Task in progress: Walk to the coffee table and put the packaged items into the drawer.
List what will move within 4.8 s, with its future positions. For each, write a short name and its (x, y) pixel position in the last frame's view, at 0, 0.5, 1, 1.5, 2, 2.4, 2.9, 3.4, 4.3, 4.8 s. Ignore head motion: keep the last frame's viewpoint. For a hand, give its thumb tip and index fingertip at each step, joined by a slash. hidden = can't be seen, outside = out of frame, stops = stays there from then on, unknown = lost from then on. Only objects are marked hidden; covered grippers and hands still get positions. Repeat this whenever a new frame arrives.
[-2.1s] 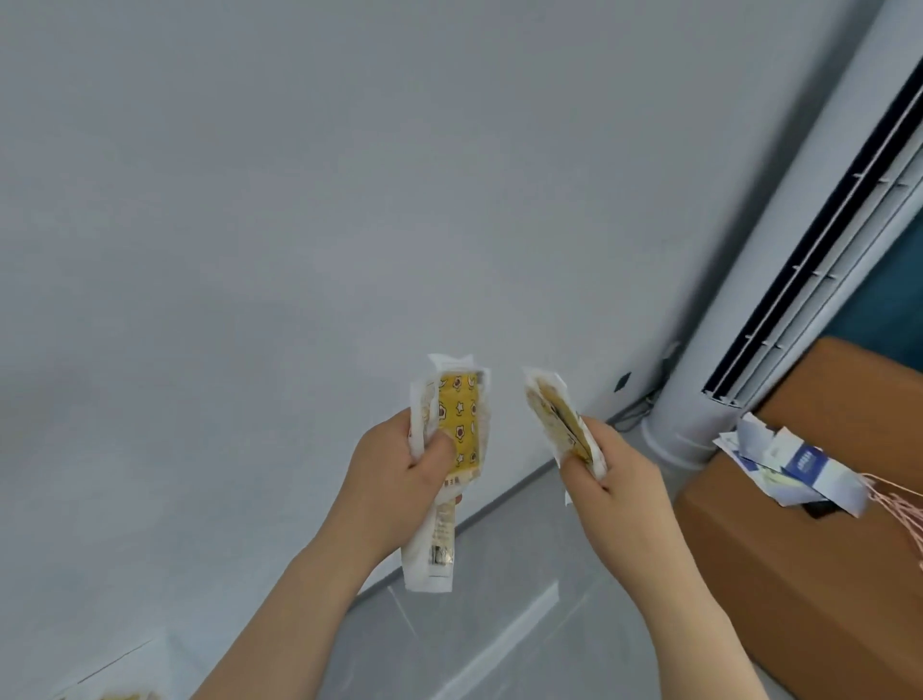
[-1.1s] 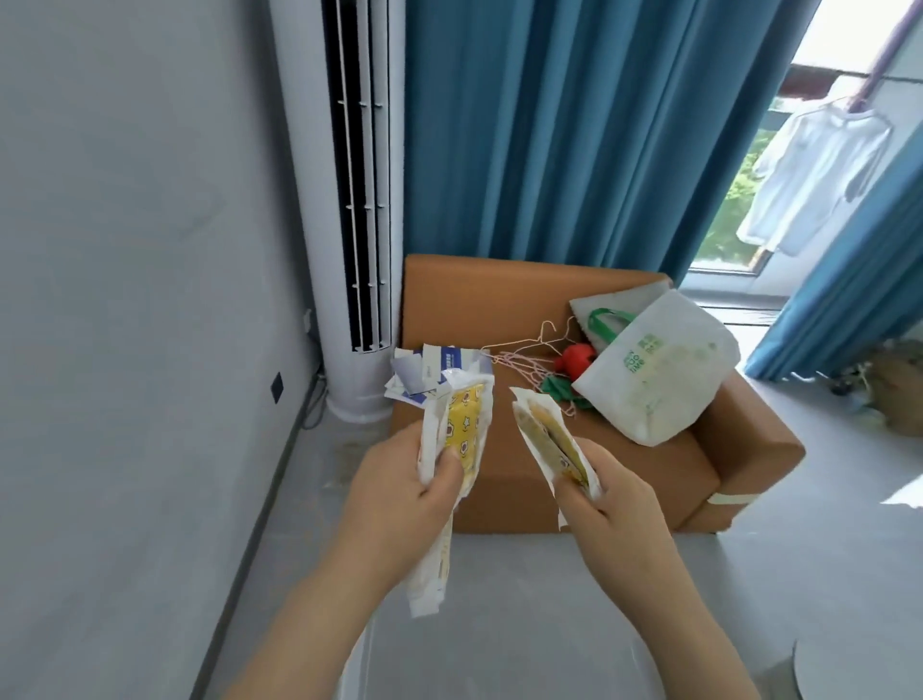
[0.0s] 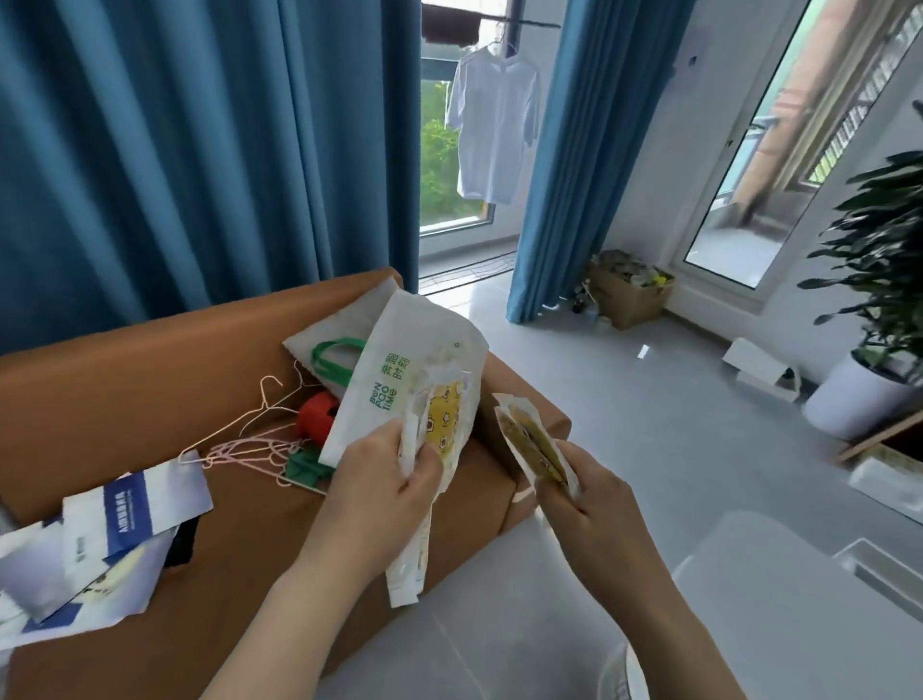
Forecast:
bunch of yellow and white packets with a long strip: (437, 426) (578, 375) (687, 366) (719, 339) (776, 336) (838, 336) (907, 331) outside outside outside
small bunch of yellow and white packets: (535, 446) (637, 406) (738, 399) (753, 372) (803, 365) (862, 366) (909, 361) outside outside outside
left hand: (433, 436)/(441, 446) (575, 371)/(569, 385) (685, 358)/(676, 365) (715, 332)/(705, 333) (771, 328)/(761, 332) (832, 327)/(821, 327) (901, 326)/(892, 319) outside outside outside
right hand: (541, 467)/(521, 458) (638, 412)/(629, 407) (745, 404)/(733, 397) (756, 372)/(746, 370) (802, 366)/(795, 365) (865, 368)/(855, 367) (903, 367)/(906, 367) outside outside outside

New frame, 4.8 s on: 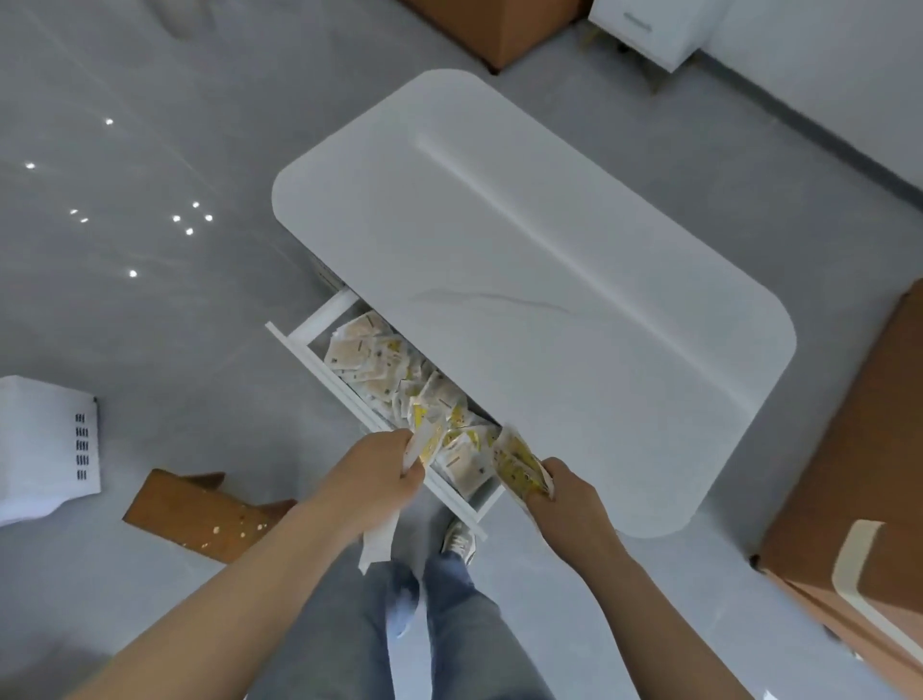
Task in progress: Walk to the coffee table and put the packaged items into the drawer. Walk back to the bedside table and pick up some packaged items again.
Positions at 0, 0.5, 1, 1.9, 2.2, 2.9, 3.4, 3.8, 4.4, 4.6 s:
bunch of yellow and white packets with a long strip: (421, 443) (422, 411) (434, 400) (431, 412) (430, 410) (441, 410) (427, 440) hidden hidden hidden
small bunch of yellow and white packets: (521, 465) (503, 454) (481, 450) (459, 432) (465, 422) (482, 419) (503, 471) hidden hidden hidden
left hand: (413, 453)/(404, 470) (412, 420)/(406, 428) (418, 406)/(422, 404) (422, 409)/(427, 390) (421, 407)/(421, 397) (441, 414)/(448, 400) (646, 388)/(676, 350) unknown
right hand: (535, 484)/(532, 483) (509, 473)/(513, 483) (492, 463)/(494, 460) (479, 442)/(474, 447) (477, 437)/(489, 434) (492, 452)/(498, 442) (729, 498)/(777, 452) unknown

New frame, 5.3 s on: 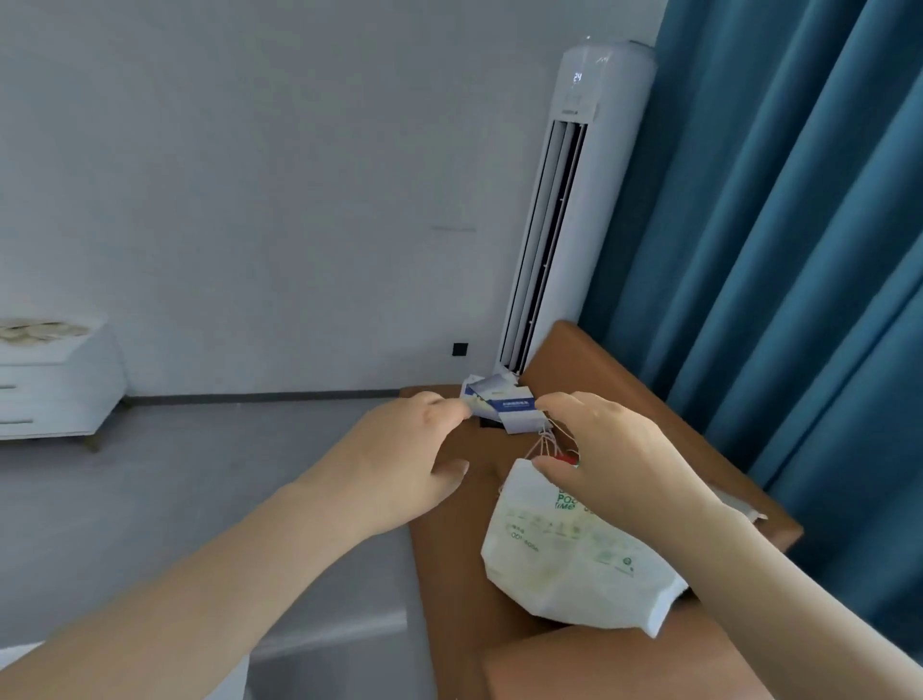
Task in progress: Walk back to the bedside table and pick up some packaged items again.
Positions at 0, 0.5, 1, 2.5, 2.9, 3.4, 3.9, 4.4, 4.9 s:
left hand: (476, 452)/(480, 403) (351, 337)/(353, 311) (284, 284)/(279, 273) (72, 226)/(62, 216) (22, 215)/(12, 207) outside outside outside outside
right hand: (529, 451)/(528, 405) (397, 336)/(398, 310) (313, 282)/(311, 265) (109, 225)/(102, 220) (63, 215)/(54, 208) outside outside outside (11, 278)/(18, 279)

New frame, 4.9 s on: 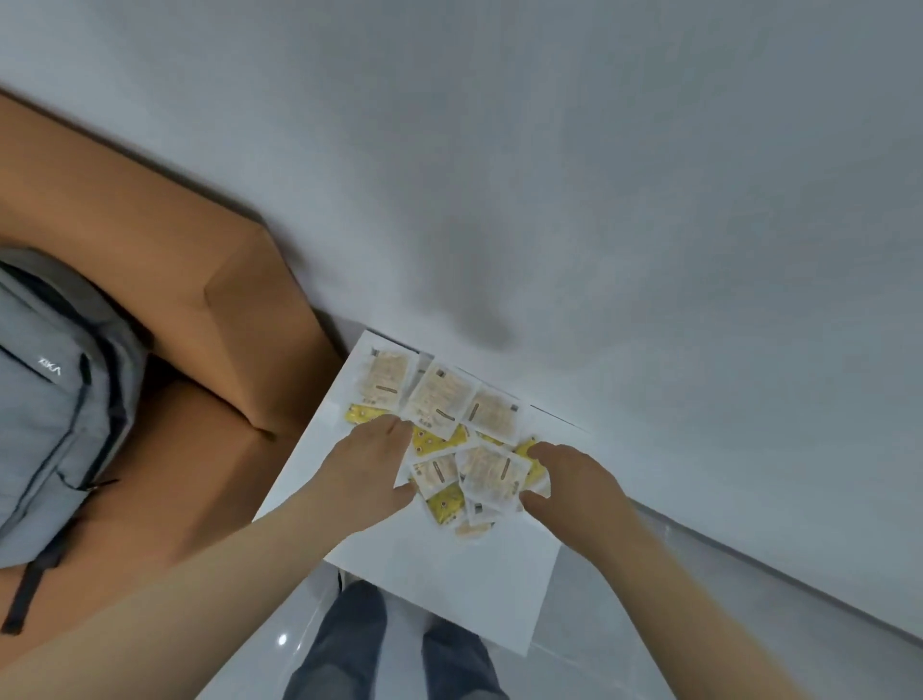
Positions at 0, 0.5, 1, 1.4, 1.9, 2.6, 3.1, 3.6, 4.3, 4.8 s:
crumpled bunch of beige printed packets: (441, 398) (441, 398) (447, 397) (449, 402) (451, 401) (445, 399) (451, 399) (449, 406) (398, 378) (391, 379)
flat bunch of white and beige packets: (492, 475) (492, 475) (484, 466) (489, 450) (485, 447) (486, 427) (489, 414) (491, 412) (495, 405) (477, 405)
left hand: (422, 474)/(413, 419) (439, 457)/(434, 383) (445, 440)/(449, 387) (438, 434)/(446, 382) (424, 414)/(444, 402) (423, 401)/(435, 393) (437, 421)/(438, 400) (439, 420)/(435, 407) (377, 381)/(383, 363) (414, 411)/(386, 367)
right hand: (524, 485)/(524, 441) (482, 488)/(502, 418) (478, 494)/(492, 417) (480, 469)/(500, 409) (471, 482)/(500, 410) (487, 448)/(500, 409) (495, 427)/(500, 430) (492, 426)/(501, 435) (492, 420)/(500, 429) (474, 422)/(480, 431)

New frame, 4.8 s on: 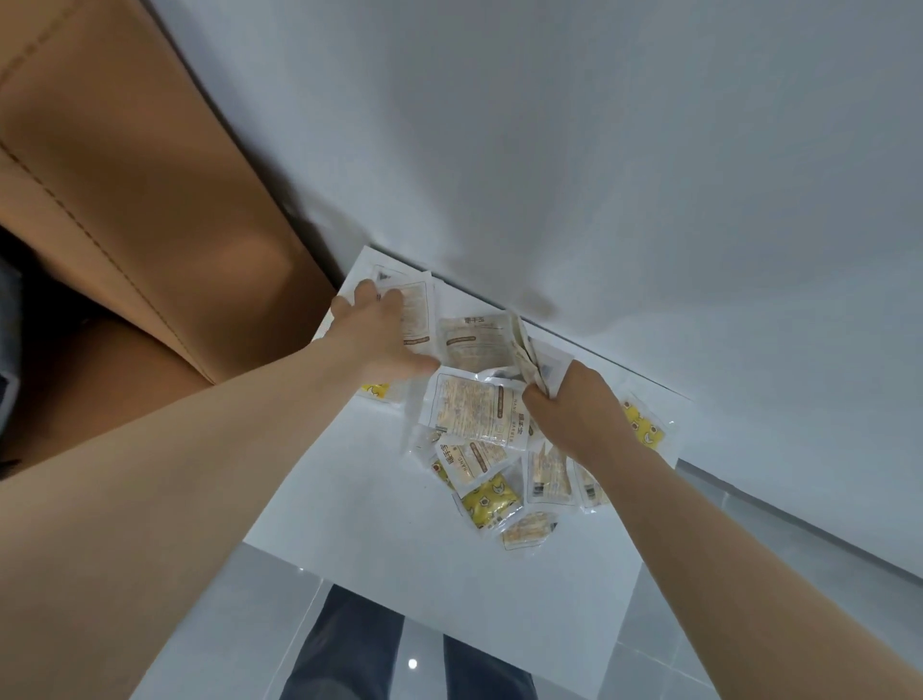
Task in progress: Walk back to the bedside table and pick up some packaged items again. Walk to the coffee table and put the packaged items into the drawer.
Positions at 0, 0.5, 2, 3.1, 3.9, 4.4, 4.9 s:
crumpled bunch of beige printed packets: (404, 318) (402, 322) (482, 380) (528, 399) (553, 438) hidden hidden
flat bunch of white and beige packets: (534, 358) (530, 359) (597, 378) (676, 423) outside hidden hidden
left hand: (440, 368)/(396, 300) (420, 372)/(389, 290) (476, 445)/(472, 364) (500, 441)/(521, 372) (584, 522)/(537, 396) unknown
right hand: (533, 385)/(540, 397) (528, 384)/(538, 397) (591, 411)/(596, 422) (661, 452)/(650, 452) outside/(849, 669) unknown

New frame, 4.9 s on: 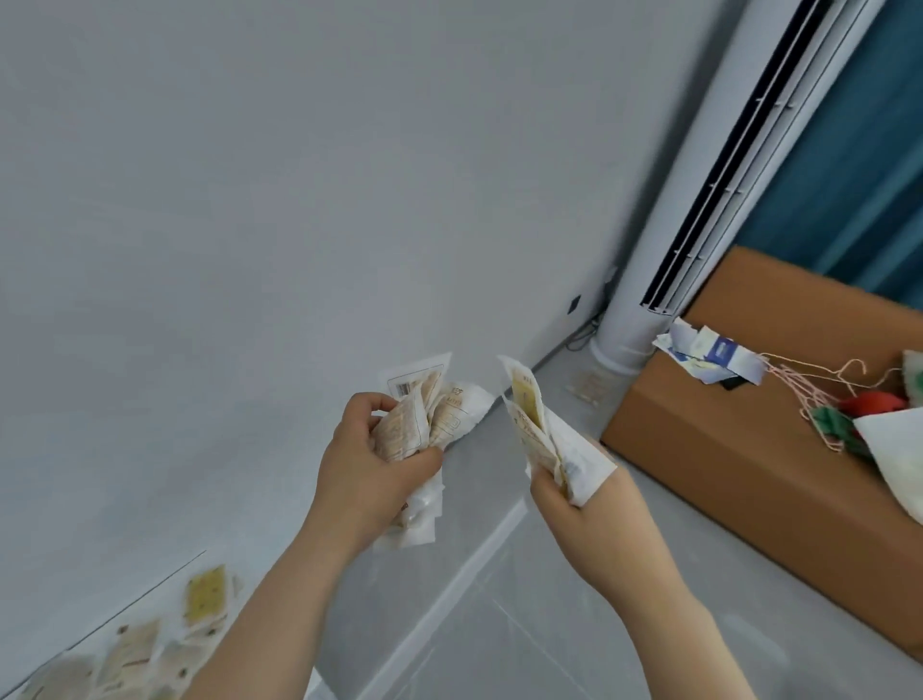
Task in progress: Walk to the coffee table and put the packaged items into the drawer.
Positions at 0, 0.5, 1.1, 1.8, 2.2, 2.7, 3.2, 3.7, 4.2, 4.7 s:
crumpled bunch of beige printed packets: (425, 421) (732, 403) (829, 326) outside outside outside outside outside outside outside
flat bunch of white and beige packets: (551, 436) (873, 454) outside outside outside outside outside outside outside outside
left hand: (436, 445)/(404, 408) (748, 430)/(715, 386) (836, 347)/(821, 312) outside outside outside outside outside outside outside
right hand: (544, 472)/(541, 472) (848, 478)/(847, 446) (915, 383)/outside outside outside outside outside outside outside outside

